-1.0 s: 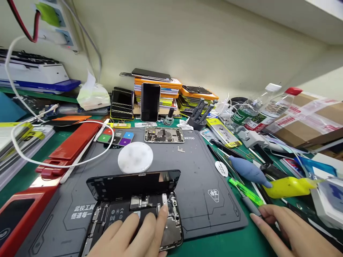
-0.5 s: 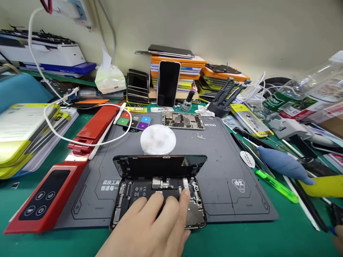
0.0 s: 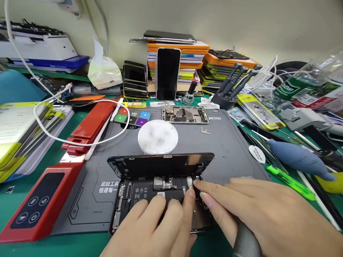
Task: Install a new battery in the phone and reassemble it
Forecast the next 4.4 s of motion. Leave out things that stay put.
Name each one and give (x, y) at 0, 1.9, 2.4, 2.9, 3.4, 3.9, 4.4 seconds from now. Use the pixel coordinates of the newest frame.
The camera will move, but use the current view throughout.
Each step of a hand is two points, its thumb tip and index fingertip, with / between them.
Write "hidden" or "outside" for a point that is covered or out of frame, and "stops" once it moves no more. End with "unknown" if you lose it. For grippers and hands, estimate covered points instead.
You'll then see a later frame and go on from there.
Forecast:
gray precision screwdriver: (240, 234) (291, 159) (257, 116) (324, 149) (243, 210) (257, 215) (256, 218)
right hand: (214, 195)/(208, 207) (271, 153)/(276, 161) (241, 111)/(244, 105) (292, 131)/(306, 127) (230, 206)/(240, 194) (234, 207)/(257, 202) (231, 207)/(256, 201)

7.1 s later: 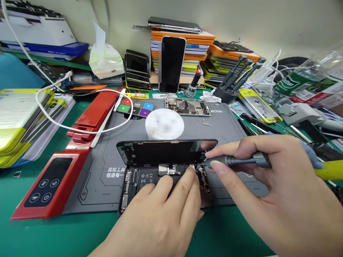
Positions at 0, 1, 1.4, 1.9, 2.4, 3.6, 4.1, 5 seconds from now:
gray precision screwdriver: (238, 162) (227, 157) (223, 152) (221, 152) (219, 153) (277, 139) (261, 118) (269, 186)
right hand: (217, 161)/(228, 151) (220, 156)/(218, 157) (214, 146)/(223, 157) (210, 151)/(217, 156) (212, 150)/(204, 147) (263, 137)/(277, 135) (245, 114)/(250, 110) (247, 174)/(270, 178)

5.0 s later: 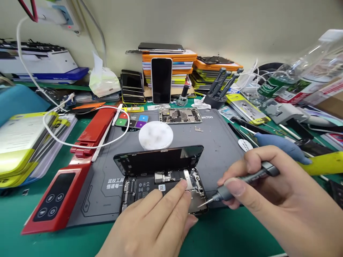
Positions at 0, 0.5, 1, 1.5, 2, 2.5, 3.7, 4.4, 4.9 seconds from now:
gray precision screwdriver: (244, 183) (228, 182) (227, 181) (227, 181) (227, 181) (225, 181) (223, 170) stops
left hand: (188, 211)/(190, 192) (180, 207)/(188, 199) (179, 203)/(188, 201) (179, 202)/(188, 199) (177, 204)/(186, 202) (176, 204)/(186, 202) (186, 214)/(186, 185) stops
right hand: (223, 174)/(248, 176) (209, 167)/(230, 171) (206, 175)/(220, 164) (207, 171)/(230, 171) (205, 173)/(228, 172) (206, 173)/(227, 171) (201, 173)/(215, 168) (200, 176)/(210, 166) (202, 177)/(207, 165)

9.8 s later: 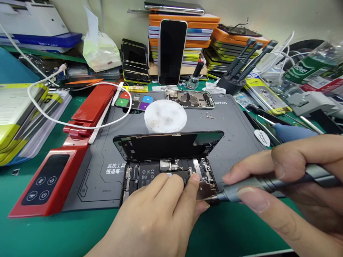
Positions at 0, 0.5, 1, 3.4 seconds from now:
gray precision screwdriver: hidden (258, 163) (246, 162) hidden
left hand: (198, 205)/(197, 175) (200, 206)/(197, 173) (198, 203)/(197, 173) (192, 201)/(194, 176)

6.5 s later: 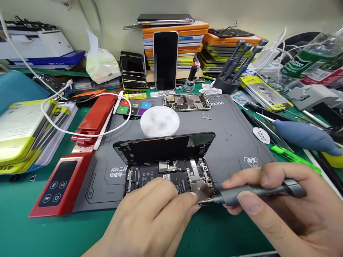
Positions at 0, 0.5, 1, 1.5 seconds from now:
right hand: (235, 184)/(256, 185) (236, 190)/(258, 187) (234, 191)/(257, 187) (236, 196)/(259, 187)

